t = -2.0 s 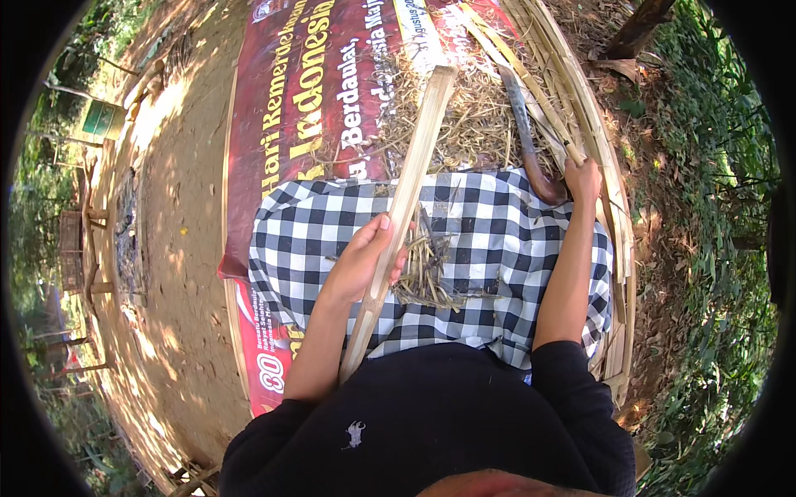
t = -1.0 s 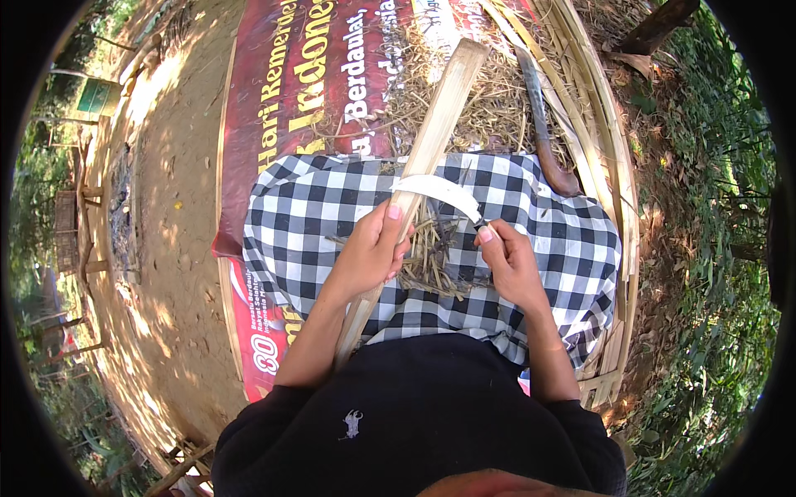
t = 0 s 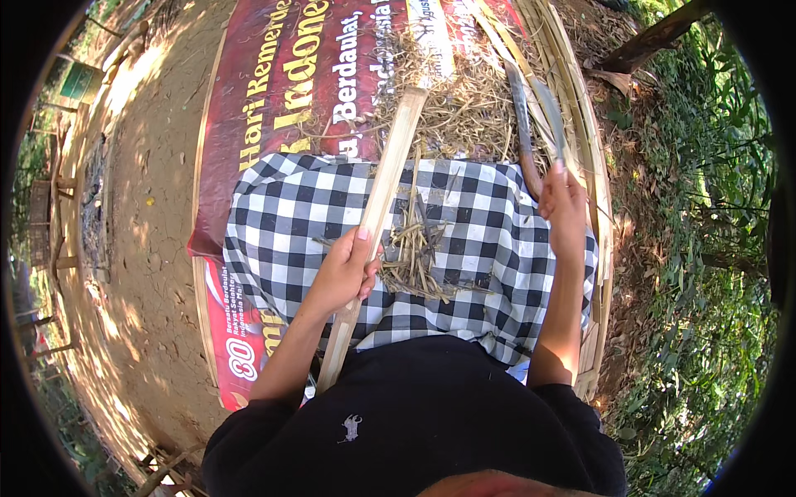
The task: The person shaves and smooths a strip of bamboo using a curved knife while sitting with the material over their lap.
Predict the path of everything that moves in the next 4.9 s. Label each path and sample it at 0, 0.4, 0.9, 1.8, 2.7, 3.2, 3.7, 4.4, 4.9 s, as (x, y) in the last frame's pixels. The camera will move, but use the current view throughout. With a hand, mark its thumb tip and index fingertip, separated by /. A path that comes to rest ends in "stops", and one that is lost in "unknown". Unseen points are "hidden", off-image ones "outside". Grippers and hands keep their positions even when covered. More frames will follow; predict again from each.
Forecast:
long flat bamboo strip: (371, 234) (376, 226) (390, 225) (396, 246) (376, 253) (371, 252) (368, 230) stops
curved knife with pale wooden handle: (556, 130) (434, 196) (460, 164) (472, 153) (447, 140) (455, 140) (407, 197) (406, 183) (420, 153)
left hand: (367, 230)/(382, 252) (371, 223)/(387, 234) (391, 230)/(393, 249) (396, 243)/(398, 263) (381, 241)/(385, 261) (371, 244)/(384, 263) (359, 225)/(378, 238) (354, 213)/(374, 247) (356, 217)/(373, 247)
right hand: (550, 167)/(540, 185) (445, 220)/(455, 212) (466, 183)/(487, 191) (476, 165)/(496, 171) (451, 162)/(471, 167) (467, 156)/(482, 167) (416, 214)/(432, 213) (413, 198)/(434, 202) (425, 167)/(445, 173)

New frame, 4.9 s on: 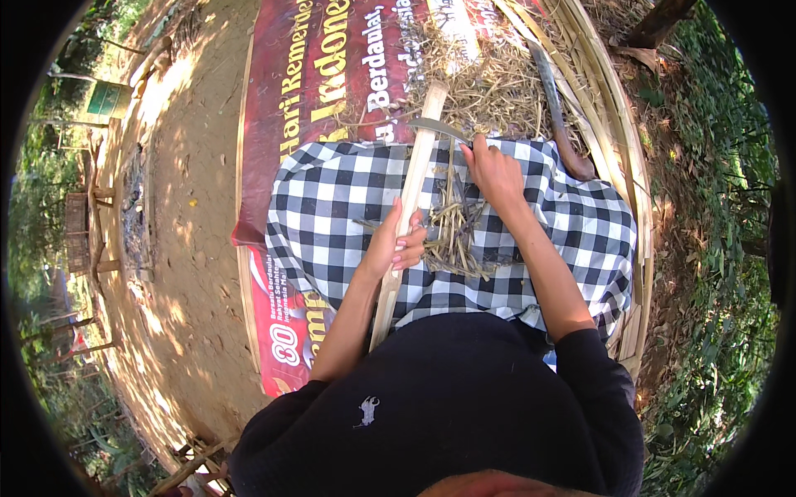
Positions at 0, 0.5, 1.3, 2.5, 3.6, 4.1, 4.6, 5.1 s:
long flat bamboo strip: (405, 214) (424, 228) (421, 212) (419, 227) (417, 203) (431, 215) (436, 228) (427, 220)
curved knife with pale wooden handle: (456, 134) (480, 129) (482, 134) (494, 119) (512, 121) (489, 138) (510, 119) (478, 177)
left hand: (396, 196)/(414, 225) (414, 210)/(430, 241) (406, 200)/(423, 231) (412, 203)/(426, 236) (440, 164)/(440, 181) (455, 149)/(465, 158) (459, 202)/(466, 207) (444, 171)/(451, 190)
right hand: (462, 148)/(482, 153) (483, 146)/(502, 151) (479, 151)/(501, 156) (495, 140)/(515, 145) (517, 139)/(520, 168) (467, 173)/(473, 186) (493, 147)/(503, 159) (494, 197)/(506, 212)

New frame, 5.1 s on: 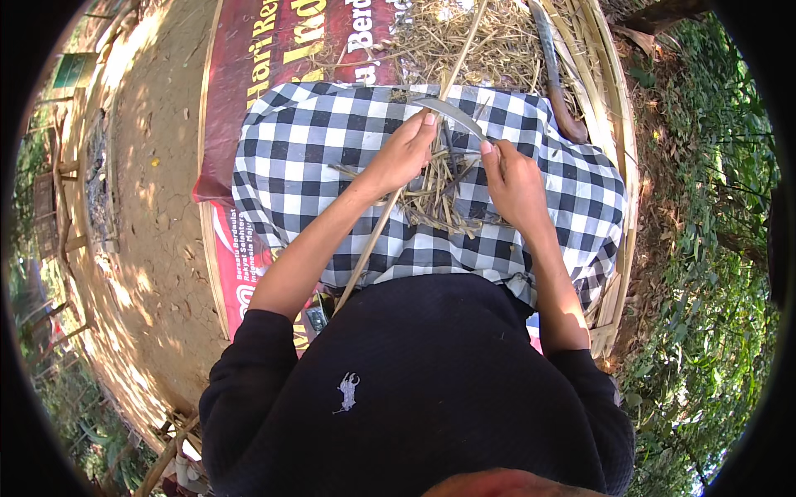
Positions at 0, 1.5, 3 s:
long flat bamboo strip: (410, 168) (430, 134) (425, 160)
curved knife with pale wooden handle: (469, 124) (497, 77) (469, 107)
left hand: (432, 115)/(437, 136) (421, 133)/(425, 164) (414, 169)/(417, 200)
right hand: (486, 146)/(496, 164) (496, 103)/(513, 123) (488, 114)/(511, 126)

